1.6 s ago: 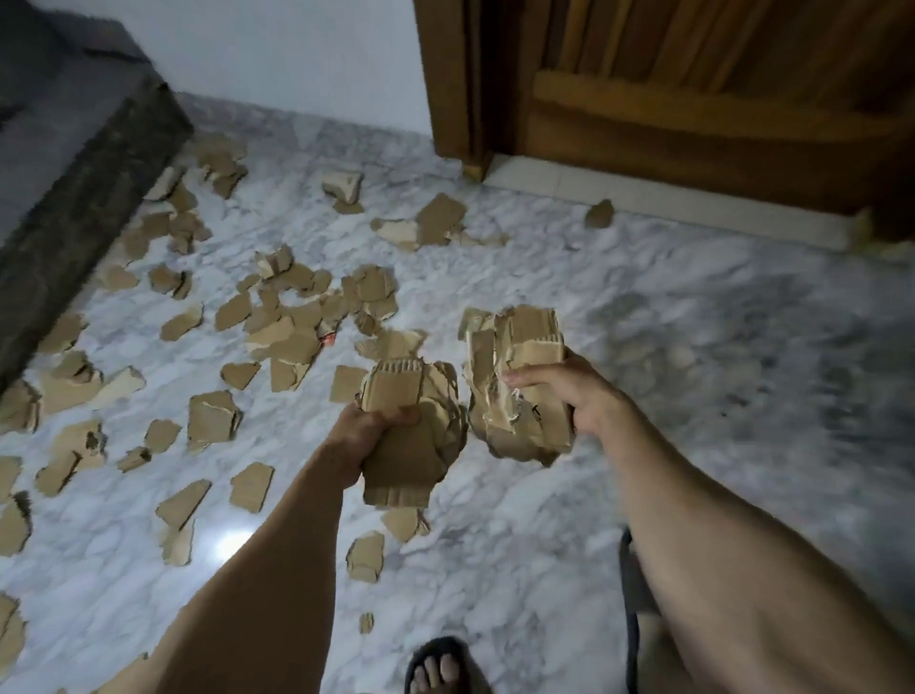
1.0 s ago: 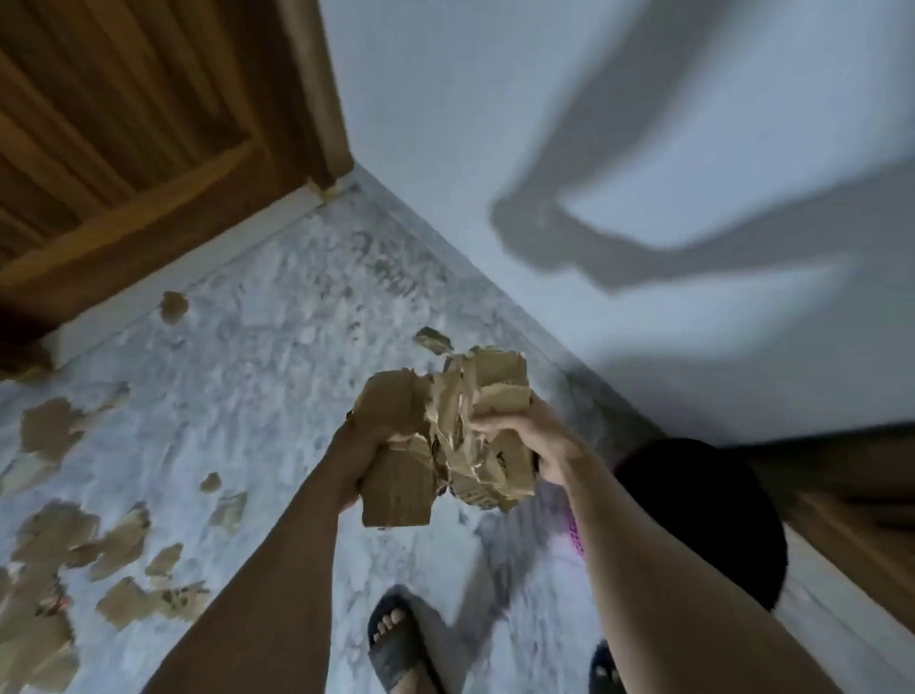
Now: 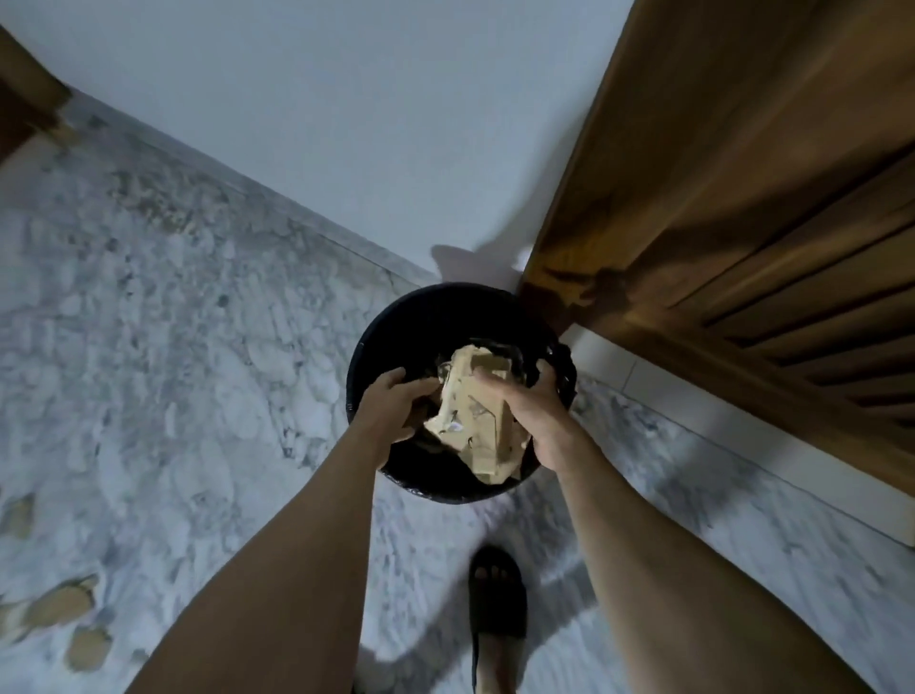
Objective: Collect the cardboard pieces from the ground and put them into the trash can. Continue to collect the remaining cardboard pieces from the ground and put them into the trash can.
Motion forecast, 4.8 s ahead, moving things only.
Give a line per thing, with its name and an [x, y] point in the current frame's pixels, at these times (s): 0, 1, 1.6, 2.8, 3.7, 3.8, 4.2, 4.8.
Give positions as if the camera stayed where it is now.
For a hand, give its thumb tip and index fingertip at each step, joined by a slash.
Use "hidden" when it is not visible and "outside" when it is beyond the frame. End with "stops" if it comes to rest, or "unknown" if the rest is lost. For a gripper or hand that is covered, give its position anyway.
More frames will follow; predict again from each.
stack of torn cardboard pieces: [479, 412] [203, 598] hidden hidden hidden hidden hidden hidden
bunch of cardboard scraps: [80, 649] [80, 649] [78, 655] [163, 663] [154, 670] [115, 667] [60, 612] [72, 603]
left hand: [439, 378]/[409, 366] outside outside outside outside outside outside outside
right hand: [475, 364]/[528, 354] outside [88, 689]/[68, 677] [147, 678]/[135, 667] [142, 662]/[139, 670] [115, 663]/[101, 670] [46, 648]/[24, 605] [61, 633]/[49, 602]

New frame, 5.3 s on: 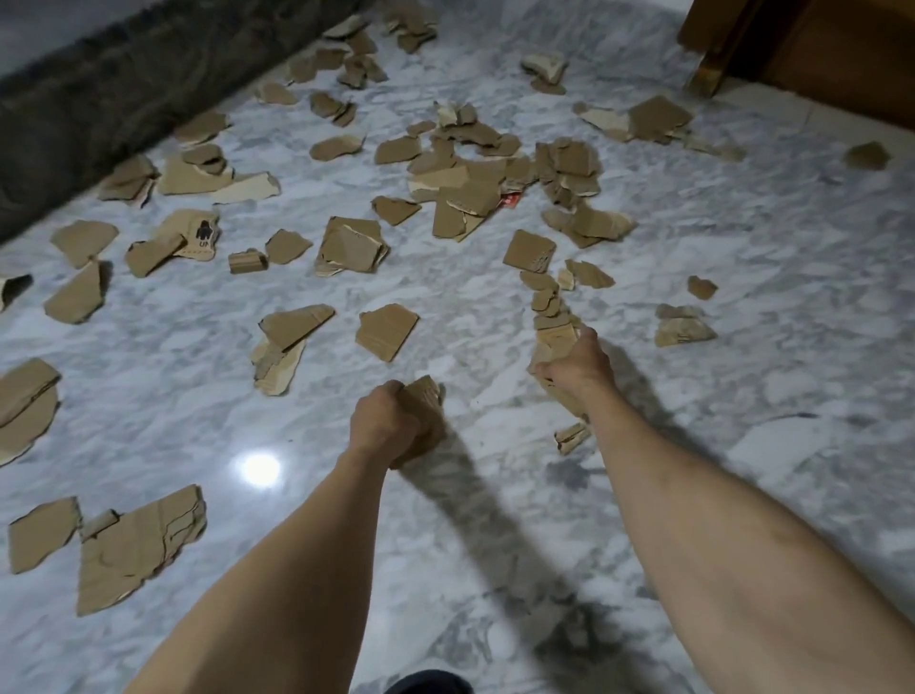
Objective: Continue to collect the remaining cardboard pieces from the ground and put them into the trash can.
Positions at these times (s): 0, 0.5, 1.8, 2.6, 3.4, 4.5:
bunch of cardboard scraps: [419, 418] [399, 339] [379, 320] [354, 328] [523, 311] [576, 442]
bunch of cardboard scraps: [560, 369] [553, 360] [521, 286] [565, 248] [677, 321] [664, 348]
left hand: [413, 416]/[409, 396] [411, 344]/[404, 340] [392, 306]/[365, 300] [372, 303]/[354, 297] [532, 277]/[516, 286] [586, 424]/[577, 417]
right hand: [537, 366]/[579, 329] [525, 371]/[568, 336] [506, 306]/[512, 274] [534, 251]/[572, 225] [644, 331]/[676, 298] [638, 354]/[657, 338]

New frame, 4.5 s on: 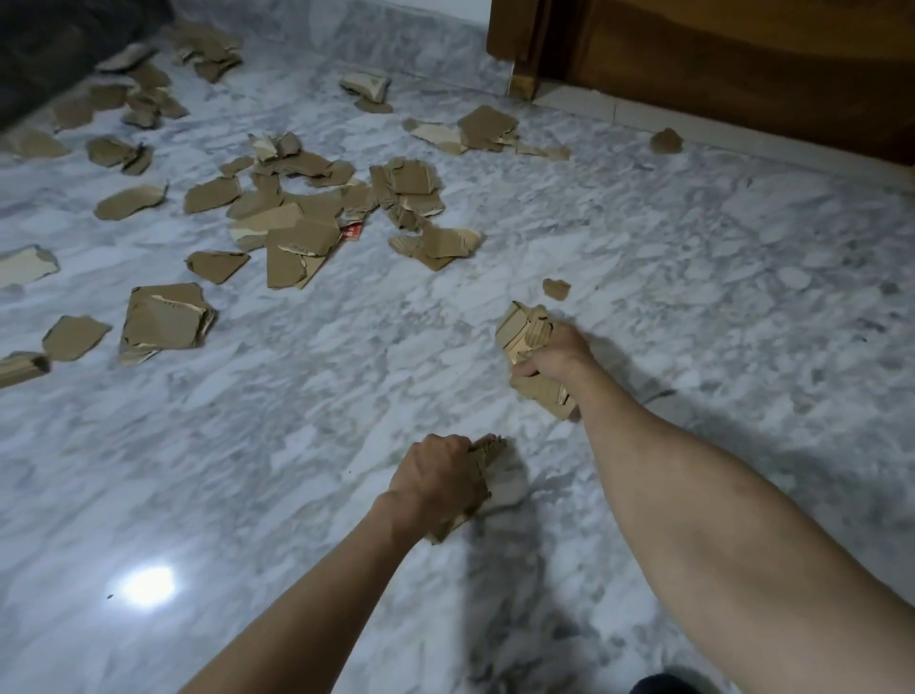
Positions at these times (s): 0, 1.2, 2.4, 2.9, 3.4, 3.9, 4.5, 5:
bunch of cardboard scraps: [465, 486] [430, 272] [394, 208] [370, 204] [392, 169] [447, 160] [549, 124] [552, 163]
bunch of cardboard scraps: [533, 358] [557, 279] [523, 258] [427, 182] [432, 169] [535, 131] [686, 96] [651, 154]
left hand: [470, 465]/[462, 457] [454, 250]/[431, 228] [414, 181]/[393, 184] [384, 183]/[355, 166] [417, 152]/[402, 158] [476, 137]/[453, 148] [567, 121]/[543, 112] [563, 169]/[550, 144]
right hand: [511, 370]/[526, 348] [541, 293]/[553, 270] [508, 262]/[522, 257] [419, 177]/[433, 168] [420, 164]/[423, 161] [523, 123]/[524, 127] [679, 68]/[680, 102] [631, 145]/[664, 147]

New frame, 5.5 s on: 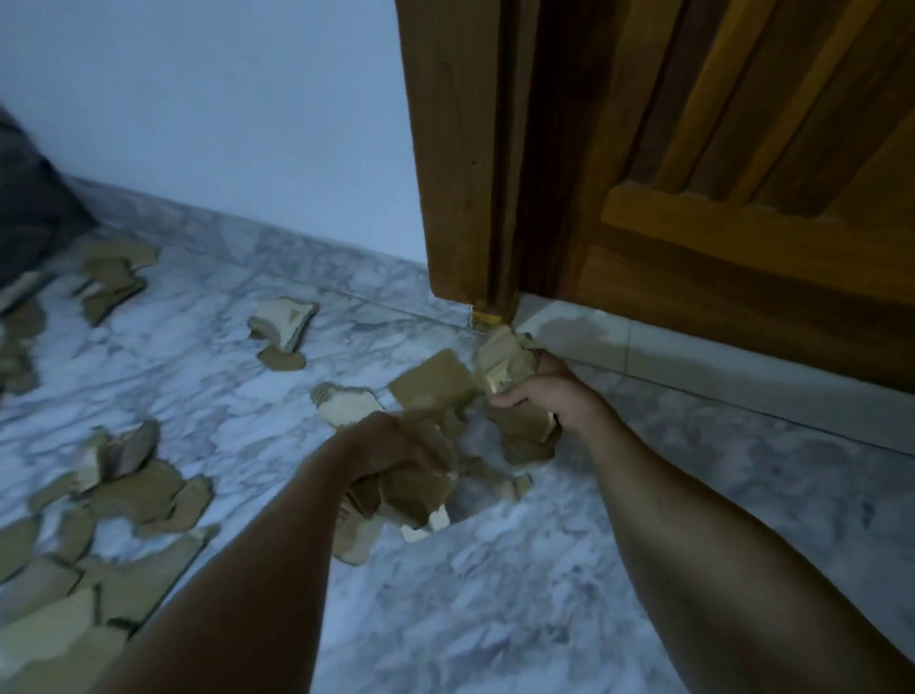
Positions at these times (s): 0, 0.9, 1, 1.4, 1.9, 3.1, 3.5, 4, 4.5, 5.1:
bunch of cardboard scraps: [400, 489] [296, 597] [295, 604] [236, 595] [240, 610] [192, 622] [183, 624] [129, 688] outside outside
bunch of cardboard scraps: [515, 393] [472, 396] [470, 388] [394, 433] [369, 445] [332, 464] [321, 454] [300, 446] [233, 550] [250, 467]
left hand: [445, 478]/[432, 458] [323, 586]/[262, 546] [315, 590]/[253, 565] [261, 547]/[218, 570] [272, 574]/[222, 584] [227, 600]/[155, 578] [218, 589]/[136, 585] [154, 630]/[108, 630] outside/[122, 688] [187, 693]/[129, 638]
right hand: [489, 409]/[502, 369] [450, 422]/[481, 373] [436, 412]/[475, 373] [363, 461]/[407, 379] [364, 482]/[387, 414] [332, 500]/[335, 406] [316, 490]/[341, 383] [275, 473]/[319, 410] [191, 593]/[282, 471] [212, 508]/[273, 430]

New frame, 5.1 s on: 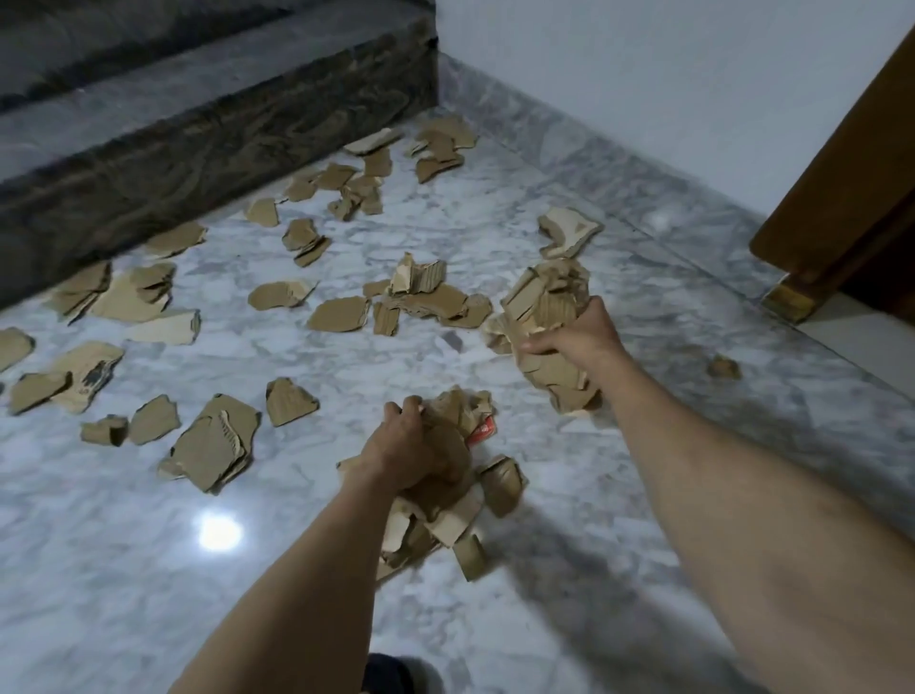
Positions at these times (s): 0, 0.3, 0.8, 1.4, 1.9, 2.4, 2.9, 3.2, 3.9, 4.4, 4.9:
bunch of cardboard scraps: [433, 479] [402, 478] [380, 441] [366, 411] [353, 455] [384, 445] [371, 381] [342, 316] [388, 325] [398, 321] [406, 316]
bunch of cardboard scraps: [549, 329] [506, 432] [495, 427] [440, 459] [461, 647] [450, 635] [510, 389] [503, 272] [457, 307] [519, 284] [568, 235]
left hand: [449, 462]/[419, 406] [434, 449]/[406, 434] [384, 391]/[355, 394] [365, 418]/[378, 415] [349, 435]/[333, 433] [378, 423]/[363, 419] [383, 356]/[362, 354] [358, 299]/[347, 295] [402, 317]/[407, 266] [401, 317]/[414, 293] [415, 307]/[414, 285]
right hand: [519, 344]/[569, 310] [501, 468]/[516, 389] [482, 459]/[505, 403] [408, 480]/[417, 467] [507, 631]/[451, 575] [479, 602]/[467, 584] [485, 414]/[513, 375] [465, 284]/[510, 268] [456, 316]/[469, 269] [505, 298]/[520, 277] [543, 247]/[566, 250]

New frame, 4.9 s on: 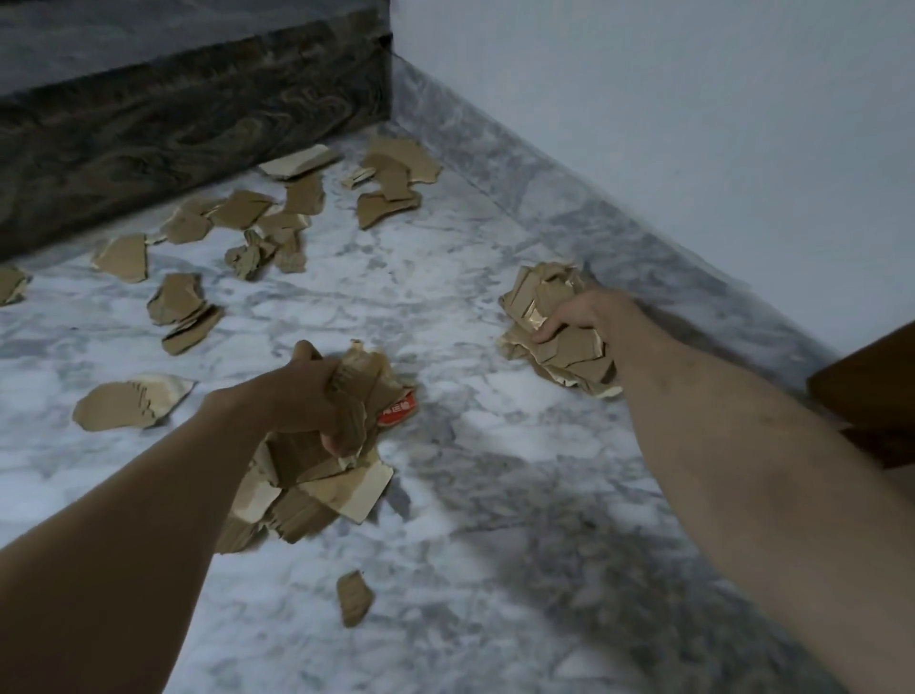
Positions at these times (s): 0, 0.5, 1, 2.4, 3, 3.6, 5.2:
bunch of cardboard scraps: [326, 455] [288, 464] outside outside [167, 660] [172, 652] [134, 502]
bunch of cardboard scraps: [558, 329] [562, 322] [287, 452] [242, 504] outside [350, 646] [449, 375]
left hand: [338, 451]/[343, 395] [306, 448]/[303, 396] [18, 659]/[27, 625] outside [193, 652]/[191, 574] [192, 639]/[204, 566] [173, 455]/[139, 437]
right hand: [526, 348]/[552, 343] [527, 329]/[557, 305] [254, 483]/[324, 379] [169, 540]/[267, 451] outside outside/[365, 547] [412, 383]/[440, 365]

